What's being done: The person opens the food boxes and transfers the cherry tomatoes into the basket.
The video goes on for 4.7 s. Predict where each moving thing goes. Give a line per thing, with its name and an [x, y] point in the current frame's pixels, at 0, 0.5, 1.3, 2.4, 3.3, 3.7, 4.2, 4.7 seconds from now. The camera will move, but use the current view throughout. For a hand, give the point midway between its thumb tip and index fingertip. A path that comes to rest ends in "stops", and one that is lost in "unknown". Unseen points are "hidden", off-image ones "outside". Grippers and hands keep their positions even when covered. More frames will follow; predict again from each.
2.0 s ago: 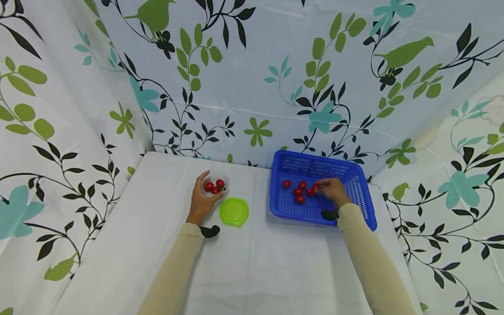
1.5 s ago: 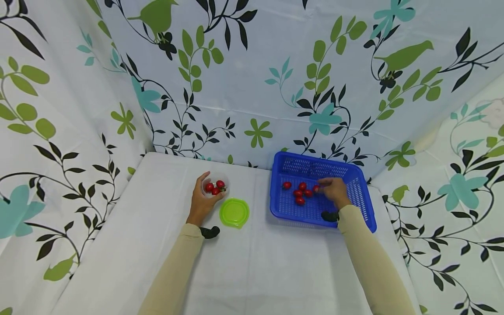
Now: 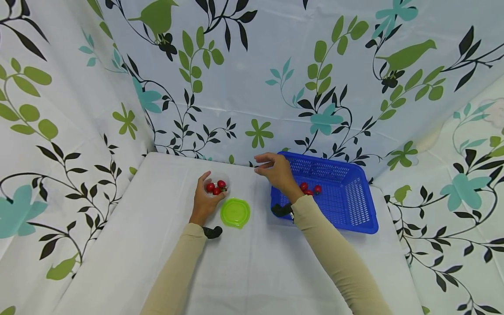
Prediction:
right hand: [251, 164] [233, 170] [214, 178] [205, 186] [204, 187] [206, 185] [208, 182] [210, 181]

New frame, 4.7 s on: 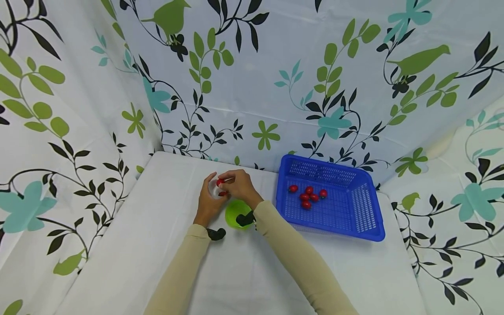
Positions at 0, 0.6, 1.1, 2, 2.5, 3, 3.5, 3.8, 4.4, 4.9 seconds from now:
red cherry tomato: [220, 182] [219, 181] [219, 180] [242, 171] [256, 169] [270, 172] [285, 173] [293, 175] [304, 177] [314, 178]
right hand: [216, 182] [215, 181] [215, 181] [237, 170] [251, 169] [265, 171] [280, 174] [287, 175] [299, 177] [309, 178]

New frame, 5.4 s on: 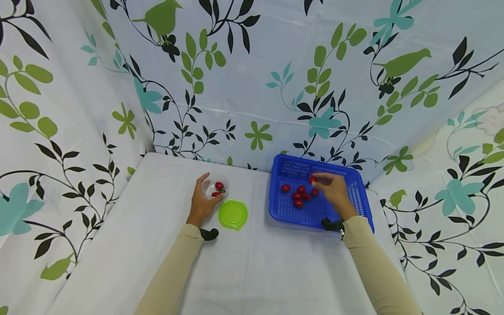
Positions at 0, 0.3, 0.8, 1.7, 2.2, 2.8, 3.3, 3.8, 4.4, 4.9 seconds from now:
red cherry tomato: [313, 179] [315, 181] [317, 184] [323, 191] [323, 193] [321, 196] stops
right hand: [309, 179] [312, 181] [313, 185] [319, 191] [319, 193] [316, 195] [317, 191] [305, 179] [279, 172] [255, 170]

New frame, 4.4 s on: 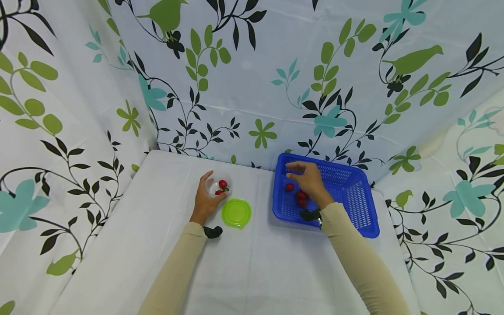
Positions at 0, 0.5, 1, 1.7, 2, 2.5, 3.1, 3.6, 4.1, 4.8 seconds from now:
red cherry tomato: [223, 184] [223, 184] [223, 184] [223, 184] [223, 184] [222, 183] [214, 186] [212, 187] stops
right hand: [283, 171] [259, 169] [243, 172] [225, 178] [221, 180] [215, 182] [212, 183] [208, 185] stops

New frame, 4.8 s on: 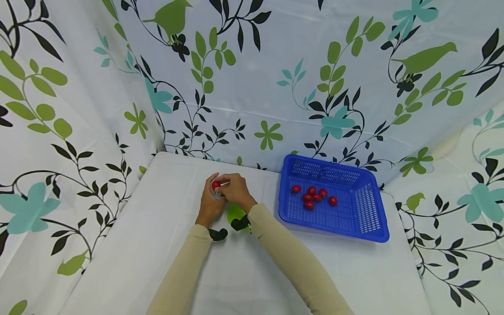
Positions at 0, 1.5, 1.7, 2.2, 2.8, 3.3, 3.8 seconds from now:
red cherry tomato: [216, 185] [235, 178] [240, 177] [255, 176] [276, 176] [301, 180] [315, 182]
right hand: [212, 184] [231, 178] [235, 177] [251, 175] [272, 176] [296, 181] [311, 182]

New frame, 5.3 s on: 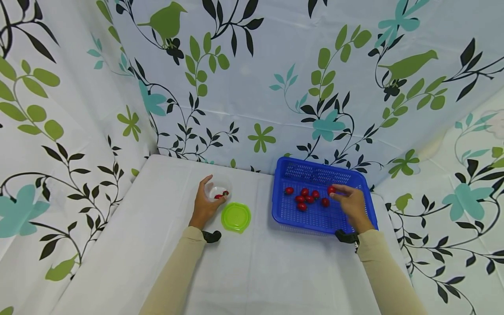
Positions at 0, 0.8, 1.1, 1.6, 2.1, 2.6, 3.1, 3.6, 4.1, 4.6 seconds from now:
red cherry tomato: [332, 190] [334, 193] [335, 194] [334, 196] [331, 198] [329, 201] stops
right hand: [328, 190] [330, 193] [330, 194] [329, 196] [326, 198] [324, 199] [326, 197] [316, 187] [298, 178] [278, 177]

